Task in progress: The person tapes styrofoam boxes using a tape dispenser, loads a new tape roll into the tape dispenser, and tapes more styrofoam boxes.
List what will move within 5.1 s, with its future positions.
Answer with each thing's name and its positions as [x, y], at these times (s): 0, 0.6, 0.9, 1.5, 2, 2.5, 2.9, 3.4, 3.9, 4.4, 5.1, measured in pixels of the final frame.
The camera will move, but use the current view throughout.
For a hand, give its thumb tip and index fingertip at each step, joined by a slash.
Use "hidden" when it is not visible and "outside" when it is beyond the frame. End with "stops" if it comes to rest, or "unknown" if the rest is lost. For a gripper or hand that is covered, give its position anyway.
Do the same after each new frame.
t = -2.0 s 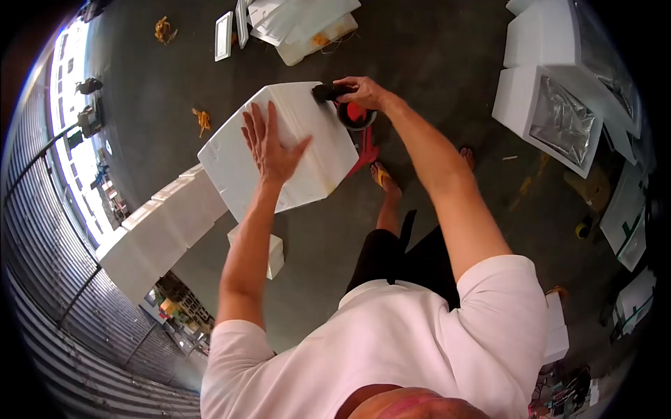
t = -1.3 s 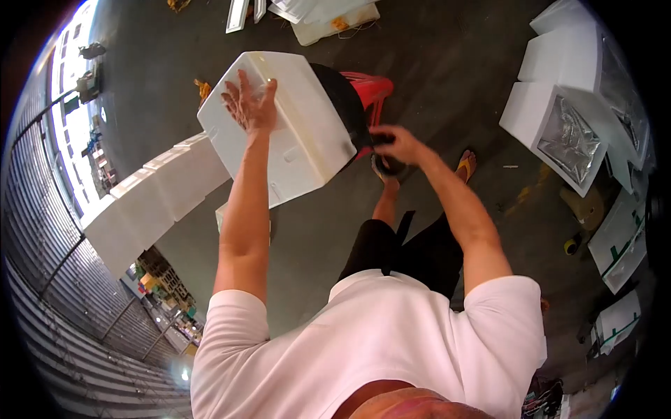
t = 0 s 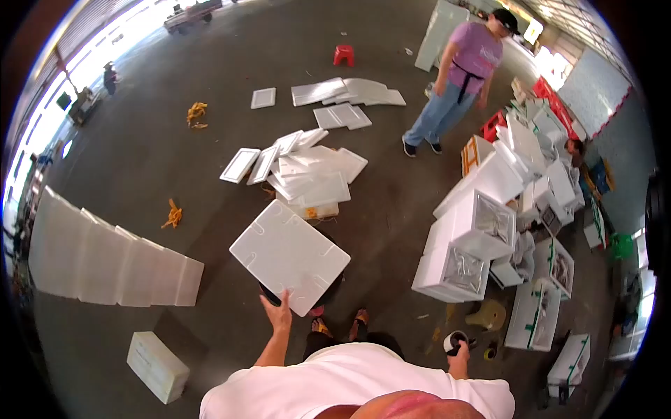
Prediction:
white styrofoam box: [290, 257] [289, 258] [285, 254] [285, 247] [282, 255] [283, 251] [290, 251] [297, 251] [290, 250] [301, 261] [326, 262]
black tape dispenser: [459, 343] [381, 236] [339, 209] [346, 216] [360, 286] [358, 249] [362, 276] [358, 215] [359, 228] [400, 281] [384, 275]
nearly empty clear tape roll: [454, 344] [372, 240] [328, 210] [335, 220] [353, 285] [348, 249] [352, 276] [346, 215] [346, 231] [390, 289] [384, 282]
left hand: [284, 291]/[261, 290] [273, 285]/[270, 280] [248, 241]/[256, 245] [239, 223]/[250, 224] [239, 260]/[247, 255] [242, 219]/[249, 225] [262, 212]/[267, 212] [250, 272]/[257, 269] [243, 250]/[249, 251] [329, 226]/[307, 200] [344, 260]/[359, 239]
right hand: [462, 339]/[461, 341] [379, 242]/[372, 238] [331, 212]/[328, 214] [342, 223]/[334, 221] [359, 284]/[344, 280] [351, 252]/[343, 248] [355, 281]/[350, 273] [353, 219]/[350, 220] [353, 233]/[351, 232] [401, 285]/[394, 281] [388, 269]/[386, 263]

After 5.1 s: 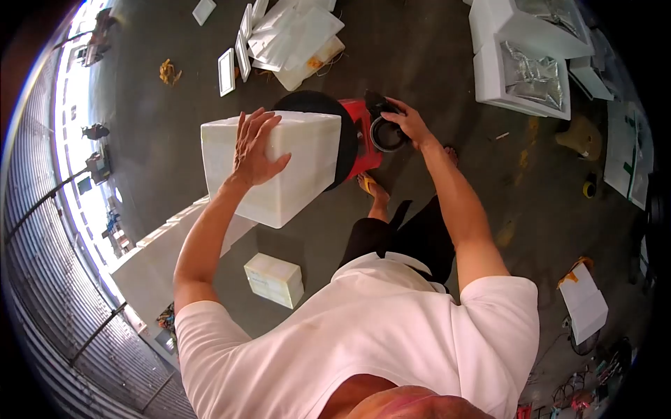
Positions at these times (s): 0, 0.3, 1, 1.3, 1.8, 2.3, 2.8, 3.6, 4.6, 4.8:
white styrofoam box: [273, 162] [272, 154] [269, 160] [271, 152] [284, 138] [276, 147] [273, 149] [258, 159] stops
black tape dispenser: [385, 123] [363, 110] [356, 124] [361, 136] [346, 116] [346, 118] [346, 128] [337, 120] [469, 71] [531, 139]
nearly empty clear tape roll: [389, 133] [367, 111] [360, 124] [367, 138] [360, 117] [361, 119] [361, 130] [328, 128] outside [272, 384]
left hand: [285, 153]/[279, 117] [284, 158]/[283, 122] [223, 106]/[201, 107] [251, 106]/[232, 96] [327, 129]/[305, 95] [324, 160]/[320, 130] [325, 162]/[324, 141] [326, 172]/[325, 167] [420, 244]/[401, 192] [348, 201]/[335, 181]
right hand: [385, 113]/[384, 101] [358, 100]/[352, 87] [350, 120]/[341, 108] [356, 135]/[347, 122] [341, 112]/[335, 101] [342, 113]/[335, 102] [341, 124]/[334, 112] [335, 119]/[354, 108] [466, 83]/[480, 60] [538, 125]/[535, 126]

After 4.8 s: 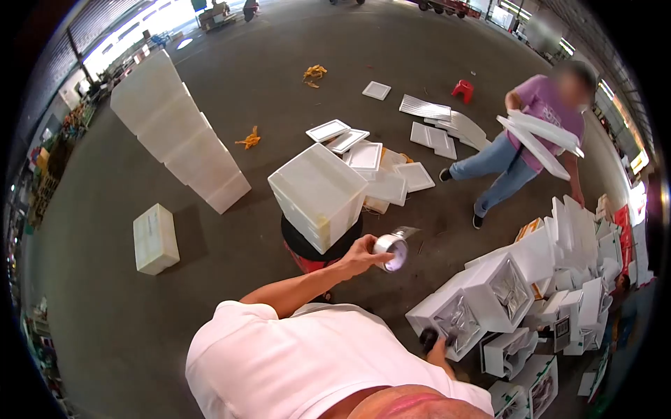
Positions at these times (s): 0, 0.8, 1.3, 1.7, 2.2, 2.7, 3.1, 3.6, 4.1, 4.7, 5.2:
white styrofoam box: [319, 196] [319, 196] [319, 196] [317, 190] [316, 190] [327, 196] [329, 201] [331, 207] [343, 189] stops
black tape dispenser: [431, 338] hidden hidden hidden [419, 331] [391, 371] [366, 400] [367, 405] [394, 396] [397, 412] [415, 376]
nearly empty clear tape roll: [391, 252] [379, 299] [474, 73] stops
left hand: [391, 255]/[384, 247] [385, 307]/[391, 303] [326, 88]/[329, 88] [316, 184]/[310, 167] [316, 191]/[310, 174] [330, 166]/[327, 148] unknown

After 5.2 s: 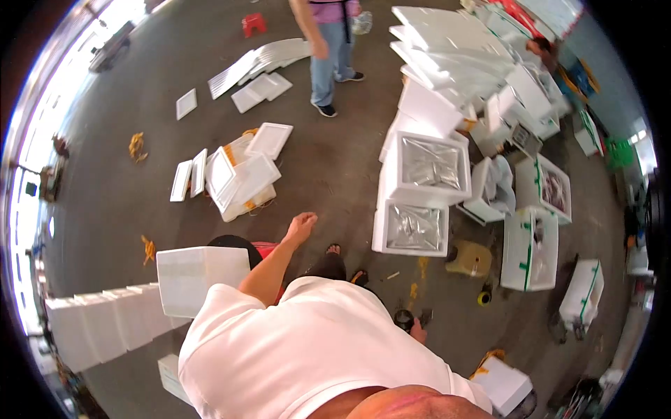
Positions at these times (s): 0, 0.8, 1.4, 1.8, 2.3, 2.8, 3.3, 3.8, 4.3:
black tape dispenser: [411, 319] [358, 139] [346, 55] [346, 23] [348, 1] outside [361, 8] [362, 18] outside
yellow tape roll: hidden hidden [353, 27] [353, 27] [353, 27] [353, 27] [353, 27] [348, 23] outside
clear plastic wrapper: [362, 22] [362, 22] [362, 22] [362, 22] [362, 22] [362, 22] [360, 20] [353, 22] outside
left hand: [312, 215]/[314, 214] [247, 130]/[249, 135] [251, 92]/[252, 96] [264, 60]/[264, 60] outside outside [350, 15]/[349, 16] [348, 22]/[347, 23] outside
right hand: [416, 316]/[421, 326] [357, 132]/[366, 145] [345, 47]/[357, 56] [345, 18]/[353, 25] outside/[355, 2] outside [362, 6]/[364, 9] [362, 17]/[362, 19] outside

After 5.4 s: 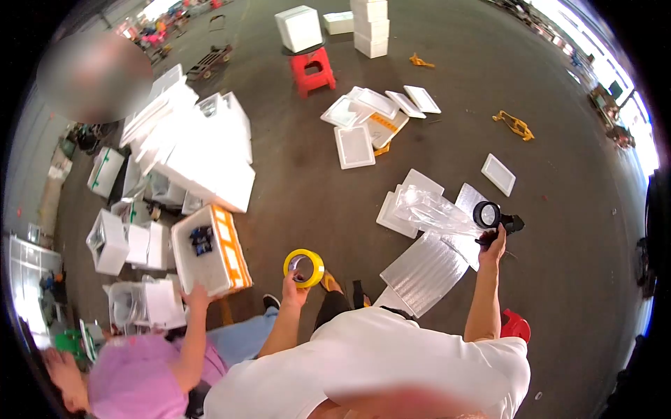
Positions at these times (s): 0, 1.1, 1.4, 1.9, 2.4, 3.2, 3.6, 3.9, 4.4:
black tape dispenser: [496, 220] [491, 108] [505, 92] [532, 123] [329, 69] [289, 13] [291, 6] [296, 11] [296, 11]
yellow tape roll: [304, 268] [282, 140] [302, 104] [293, 98] [259, 57] [223, 57] [227, 35] [253, 2] outside
clear plastic wrapper: [438, 213] [440, 93] [468, 72] [500, 120] [388, 75] hidden hidden hidden hidden
left hand: [296, 269]/[297, 270] [277, 133]/[280, 138] [296, 97]/[298, 101] [288, 93]/[287, 99] [250, 57]/[252, 60] [216, 56]/[218, 58] [220, 33]/[223, 34] [247, 2]/[250, 1] outside
right hand: [501, 223]/[496, 228] [491, 109]/[491, 111] [504, 92]/[507, 95] [528, 120]/[535, 129] [329, 63]/[331, 66] [288, 9]/[289, 11] [290, 4]/[291, 6] [292, 6]/[300, 6] outside

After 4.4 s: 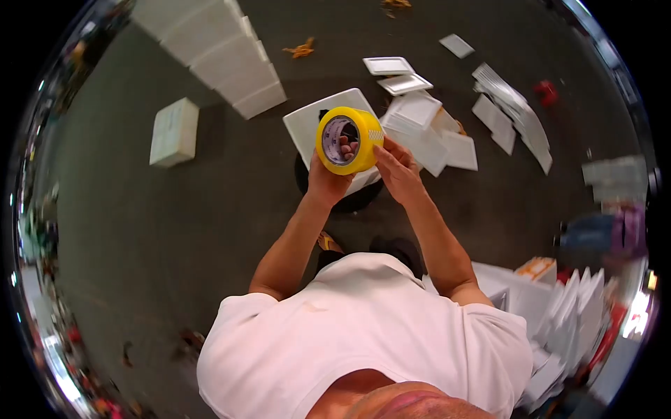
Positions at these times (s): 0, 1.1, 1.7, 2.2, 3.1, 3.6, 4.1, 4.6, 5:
yellow tape roll: [349, 140] [448, 241] [428, 222] [420, 226] [424, 238] [427, 241] [410, 248] [382, 269] [385, 269]
left hand: [324, 138]/[343, 138] [432, 256]/[443, 242] [422, 251]/[429, 239] [415, 253]/[420, 242] [417, 240]/[419, 234] [421, 248]/[423, 239] [409, 237]/[413, 234] [396, 251]/[394, 253] [398, 257]/[394, 252]
right hand: [378, 148]/[364, 135] [446, 254]/[455, 243] [435, 246]/[446, 229] [433, 245]/[440, 231] [434, 247]/[436, 232] [440, 251]/[441, 236] [426, 261]/[437, 244] [397, 273]/[402, 267] [401, 278]/[406, 274]

